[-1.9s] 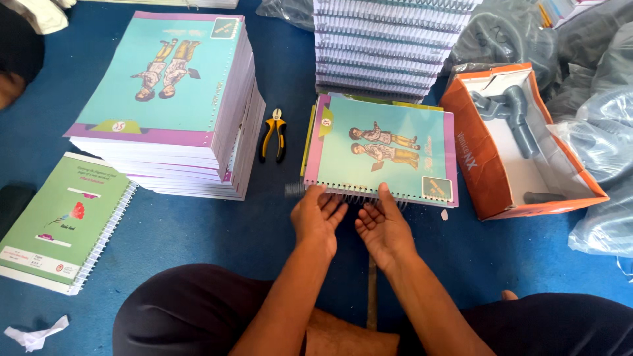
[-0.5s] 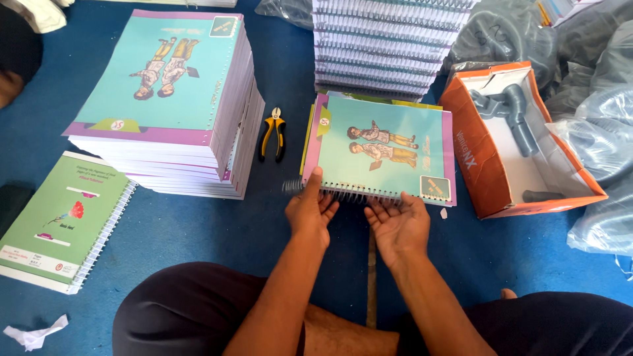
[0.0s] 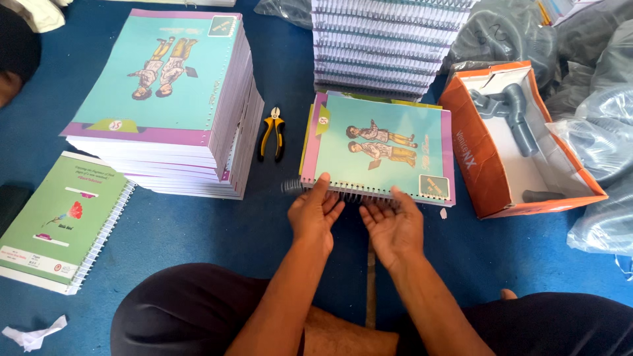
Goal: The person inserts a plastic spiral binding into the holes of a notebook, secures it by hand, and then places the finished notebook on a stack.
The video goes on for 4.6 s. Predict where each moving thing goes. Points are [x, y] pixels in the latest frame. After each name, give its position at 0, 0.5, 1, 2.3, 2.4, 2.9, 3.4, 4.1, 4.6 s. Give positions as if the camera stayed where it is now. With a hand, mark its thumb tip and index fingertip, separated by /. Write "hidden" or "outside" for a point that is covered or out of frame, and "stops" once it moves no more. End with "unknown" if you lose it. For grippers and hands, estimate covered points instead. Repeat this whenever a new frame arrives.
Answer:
left hand: [325, 176]/[324, 188] [328, 176]/[329, 185] [323, 177]/[326, 185] [311, 183]/[318, 181] [311, 180]/[316, 181] [316, 182]/[318, 180] [317, 181]/[310, 179] [322, 176]/[314, 185] [325, 177]/[316, 187]
right hand: [397, 189]/[384, 189] [387, 188]/[379, 188] [379, 192]/[373, 191] [409, 184]/[380, 198] [409, 185]/[386, 196] [418, 186]/[389, 197] [392, 183]/[381, 193] [380, 194]/[377, 190] [380, 192]/[376, 193]

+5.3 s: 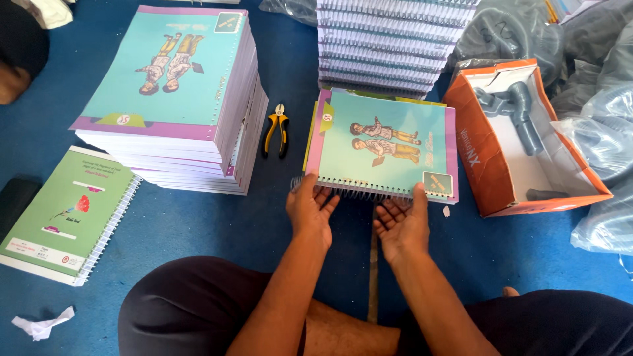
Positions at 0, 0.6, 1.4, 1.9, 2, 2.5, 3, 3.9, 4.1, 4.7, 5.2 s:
left hand: [315, 173]/[312, 178] [320, 168]/[317, 184] [324, 176]/[318, 183] [329, 174]/[321, 186] [327, 177]/[320, 180] [309, 175]/[309, 176] [312, 169]/[314, 184] [317, 173]/[305, 180] [310, 177]/[304, 175] [316, 172]/[312, 181] [323, 180]/[312, 184]
right hand: [422, 186]/[395, 200] [388, 190]/[384, 184] [385, 190]/[380, 187] [384, 190]/[383, 187] [384, 187]/[382, 191] [395, 182]/[388, 189] [435, 192]/[406, 192] [428, 189]/[413, 187] [427, 190]/[411, 188] [397, 192]/[395, 183] [401, 182]/[396, 184]

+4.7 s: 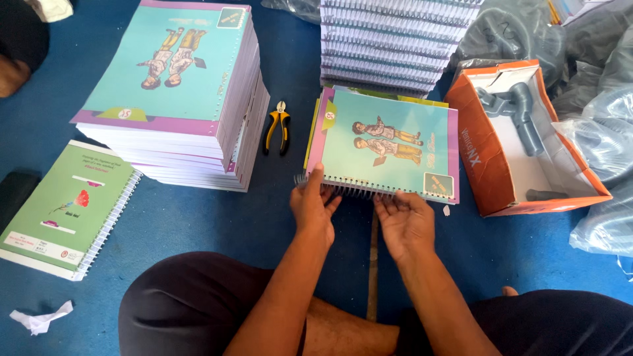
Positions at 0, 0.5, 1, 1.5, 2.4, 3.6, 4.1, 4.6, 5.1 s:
left hand: [320, 168]/[316, 178] [327, 177]/[316, 181] [335, 177]/[322, 176] [335, 177]/[319, 178] [323, 174]/[310, 183] [322, 180]/[313, 173] [326, 183]/[315, 173] stops
right hand: [401, 190]/[399, 181] [405, 181]/[400, 182] [404, 183]/[399, 185] [408, 188]/[402, 186] [422, 182]/[405, 187] [440, 177]/[417, 188] [411, 181]/[405, 185] [408, 183]/[406, 187] [413, 181]/[407, 189]

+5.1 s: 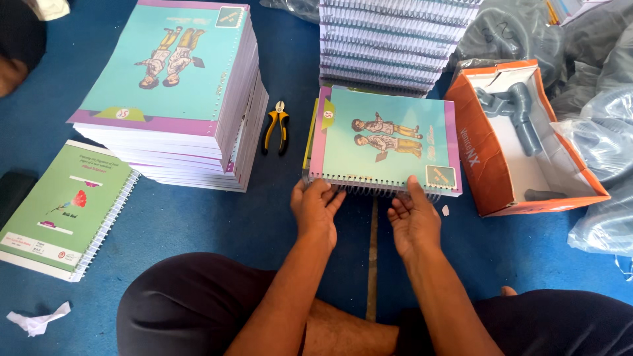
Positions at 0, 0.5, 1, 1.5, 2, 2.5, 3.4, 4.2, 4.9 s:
right hand: [412, 180]/[407, 188] [415, 180]/[409, 186] [442, 183]/[419, 194] [443, 185]/[420, 187] [429, 186]/[414, 187] [424, 184]/[417, 185] [449, 190]/[426, 185] [449, 187]/[433, 188] [426, 184]/[417, 190]

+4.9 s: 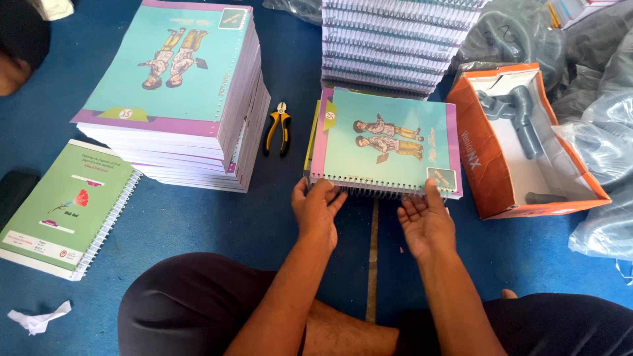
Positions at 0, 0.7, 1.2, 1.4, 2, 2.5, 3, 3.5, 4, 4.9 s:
left hand: [329, 177]/[312, 175] [334, 172]/[325, 182] [335, 172]/[323, 178] [333, 177]/[323, 170] [330, 171]/[317, 176] [327, 173]/[322, 172] [324, 178]/[316, 172] [322, 178]/[308, 172] [329, 179]/[310, 174] [333, 173]/[323, 168]
right hand: [430, 183]/[420, 189] [430, 187]/[418, 185] [425, 188]/[421, 184] [428, 182]/[423, 188] [435, 182]/[424, 184] [456, 186]/[432, 186] [456, 182]/[435, 188] [456, 179]/[434, 195] [448, 181]/[432, 189] [427, 182]/[421, 184]

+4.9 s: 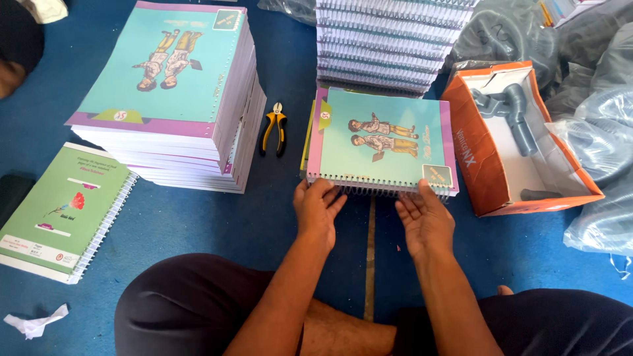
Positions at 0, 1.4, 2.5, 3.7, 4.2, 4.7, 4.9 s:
left hand: [329, 176]/[319, 170] [314, 169]/[307, 178] [309, 170]/[321, 182] [312, 179]/[327, 177] [329, 175]/[335, 176] [324, 176]/[332, 176] [333, 173]/[336, 177]
right hand: [422, 183]/[416, 186] [455, 188]/[432, 188] [451, 189]/[434, 184] [432, 179]/[415, 192] [449, 186]/[424, 189] [438, 185]/[420, 186] [432, 178]/[420, 181]

